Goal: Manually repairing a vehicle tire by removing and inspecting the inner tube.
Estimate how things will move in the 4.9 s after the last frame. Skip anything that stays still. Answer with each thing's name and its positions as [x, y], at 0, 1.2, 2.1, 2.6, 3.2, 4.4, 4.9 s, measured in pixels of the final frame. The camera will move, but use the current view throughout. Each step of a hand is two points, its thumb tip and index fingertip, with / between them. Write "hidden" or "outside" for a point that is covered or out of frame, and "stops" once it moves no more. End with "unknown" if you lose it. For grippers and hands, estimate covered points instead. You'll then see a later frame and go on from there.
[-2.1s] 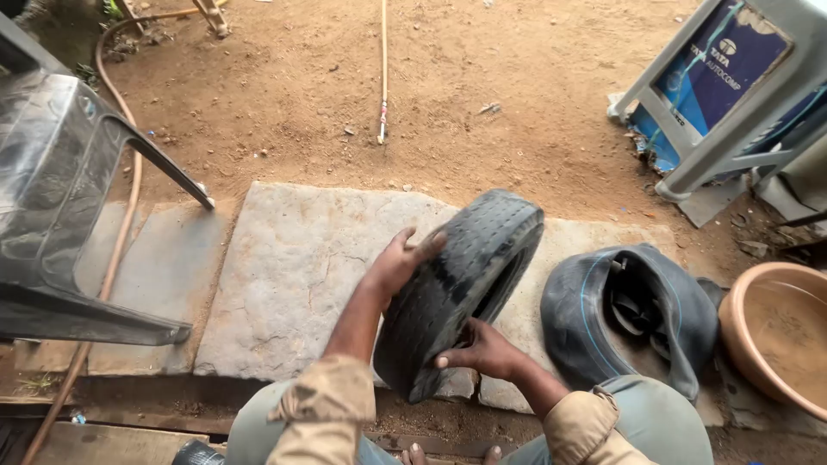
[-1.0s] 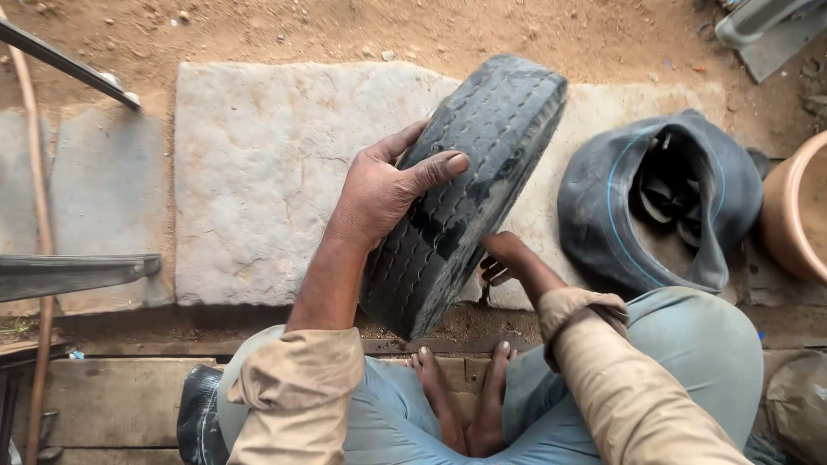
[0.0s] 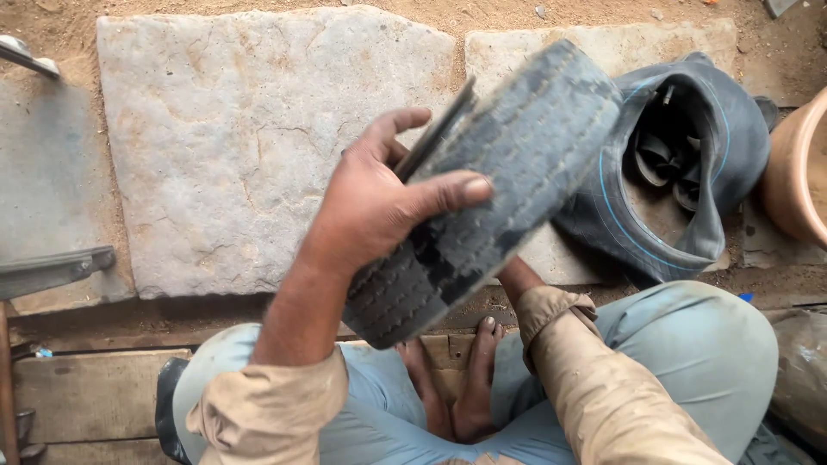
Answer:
worn black rubber tire: [485, 196] [426, 242] [440, 212] [453, 205] [449, 229] [447, 215] [436, 208]
left hand: [487, 187]/[424, 120] [435, 208]/[412, 172] [454, 153]/[442, 140] [495, 135]/[468, 146] [428, 97]/[414, 96] [459, 188]/[436, 153] [426, 176]/[420, 141]
right hand: [444, 245]/[453, 239] [429, 337]/[423, 302] [427, 270]/[423, 272] [427, 264]/[429, 288] [426, 355]/[412, 313] [424, 266]/[422, 262] [434, 262]/[429, 271]

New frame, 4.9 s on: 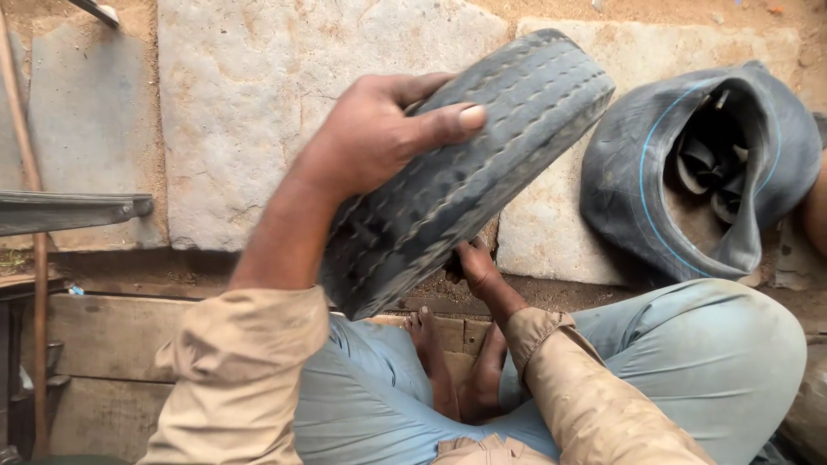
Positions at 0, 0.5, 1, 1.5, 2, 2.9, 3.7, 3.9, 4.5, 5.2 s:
worn black rubber tire: [465, 174] [522, 175] [517, 188] [529, 177] [519, 187] [509, 177] [509, 186] [507, 189] [510, 187] [490, 173]
left hand: [475, 119]/[466, 90] [598, 106]/[542, 121] [579, 156]/[535, 120] [600, 130]/[541, 105] [585, 149]/[525, 106] [573, 145]/[531, 100] [549, 174]/[528, 112] [549, 172]/[527, 113] [549, 173]/[530, 112] [544, 134]/[516, 93]
right hand: [453, 235]/[448, 244] [460, 243]/[449, 231] [474, 223]/[473, 212] [443, 239]/[443, 210] [431, 237]/[431, 212] [441, 270]/[440, 247] [440, 274]/[437, 251] [436, 274]/[432, 252] [413, 264]/[408, 240] [444, 211]/[441, 188]

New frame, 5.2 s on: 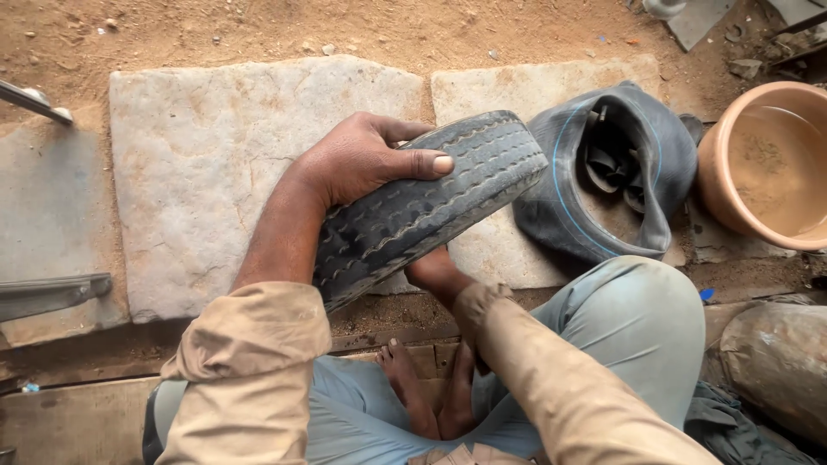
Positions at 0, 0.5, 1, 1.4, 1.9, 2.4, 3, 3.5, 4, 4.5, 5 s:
worn black rubber tire: [429, 207] [436, 192] [410, 227] [412, 231] [408, 220] [439, 214] [400, 184] [485, 227] [495, 187] [526, 167] [474, 190]
metal wheel rim: hidden hidden hidden hidden hidden hidden [380, 220] [447, 152] hidden hidden hidden
left hand: [449, 166]/[431, 137] [442, 125]/[393, 81] [378, 109]/[370, 130] [396, 124]/[392, 119] [398, 156]/[400, 139] [455, 180]/[421, 147] [367, 104]/[362, 102] [502, 207]/[458, 161] [542, 139]/[496, 132] [591, 80]/[552, 93] [516, 130]/[467, 131]
right hand: [399, 247]/[395, 227] [408, 288]/[404, 252] [397, 358]/[388, 274] [379, 350]/[381, 283] [431, 282]/[444, 272] [421, 244]/[414, 239] [424, 253]/[423, 263] [432, 274]/[433, 269] [431, 255]/[432, 268] [433, 251]/[426, 264] [420, 264]/[423, 253]

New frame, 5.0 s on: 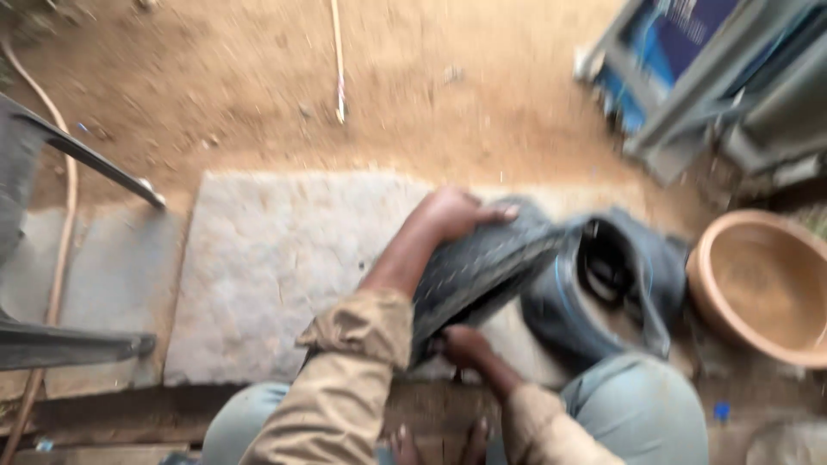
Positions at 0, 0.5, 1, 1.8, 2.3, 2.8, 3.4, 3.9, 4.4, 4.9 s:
worn black rubber tire: [485, 274] [455, 294] [444, 283] [424, 296] [447, 283] [450, 285] [460, 284] [462, 288] [453, 274] [483, 267]
left hand: [515, 216]/[481, 221] [475, 214]/[450, 235] [449, 209]/[406, 192] [431, 237]/[399, 199] [449, 187]/[453, 217] [453, 199]/[449, 206] [475, 207]/[466, 211] [473, 225]/[458, 220] [456, 215]/[444, 207] [498, 212]/[476, 203]
right hand: [435, 346]/[437, 337] [403, 399]/[404, 359] [411, 392]/[404, 349] [420, 345]/[408, 320] [433, 315]/[417, 299] [449, 322]/[462, 319] [459, 306]/[473, 328] [451, 322]/[446, 336] [454, 326]/[447, 345] [457, 329]/[447, 347]

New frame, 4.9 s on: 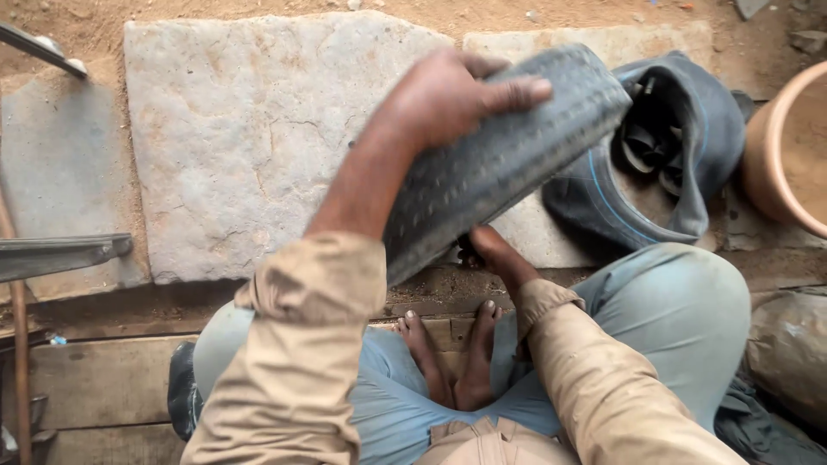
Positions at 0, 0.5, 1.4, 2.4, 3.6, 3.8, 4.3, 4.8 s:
worn black rubber tire: [501, 161] [484, 154] [472, 222] [403, 303] [470, 189] [468, 168] [406, 187] [375, 173]
metal wheel rim: hidden [456, 204] [472, 235] [426, 258] [474, 174] [428, 284] [334, 337] [308, 322]
left hand: [543, 96]/[502, 76] [518, 70]/[489, 65] [542, 167]/[456, 82] [339, 297]/[353, 250] [325, 264]/[365, 227] [370, 244]/[390, 210] [347, 300]/[363, 264] [312, 245]/[333, 231]
right hand: [466, 225]/[454, 245] [454, 218]/[469, 244] [568, 105]/[557, 105] [437, 193]/[438, 164] [542, 22]/[564, 51] [434, 133]/[497, 133] [332, 213]/[359, 230] [269, 188]/[330, 192]

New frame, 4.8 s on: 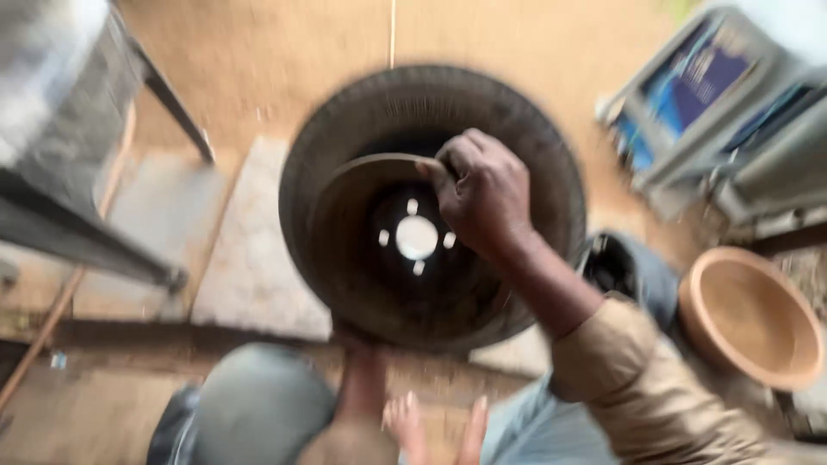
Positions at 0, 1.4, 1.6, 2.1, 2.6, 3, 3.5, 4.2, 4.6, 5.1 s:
worn black rubber tire: [433, 209] [464, 260] [451, 253] [458, 243] [449, 240] [442, 237] [451, 230] [484, 248] [479, 244] [477, 256]
metal wheel rim: [411, 240] hidden [457, 277] [459, 262] [461, 249] [456, 242] hidden hidden hidden hidden
left hand: [356, 279]/[367, 281] [444, 196]/[423, 194] [450, 212]/[415, 212] [471, 175]/[459, 206] [456, 160]/[444, 188] [446, 159]/[438, 171] [453, 156]/[445, 173] [515, 183]/[495, 184] [509, 180]/[487, 177] [505, 191]/[481, 190]
right hand: [425, 158]/[449, 166] [449, 250]/[455, 200] [463, 196]/[463, 171] [520, 207]/[521, 205] [467, 293]/[471, 287] [466, 297]/[471, 289] [471, 314]/[475, 307] [447, 298]/[442, 304] [446, 302]/[442, 317] [439, 314]/[440, 326]

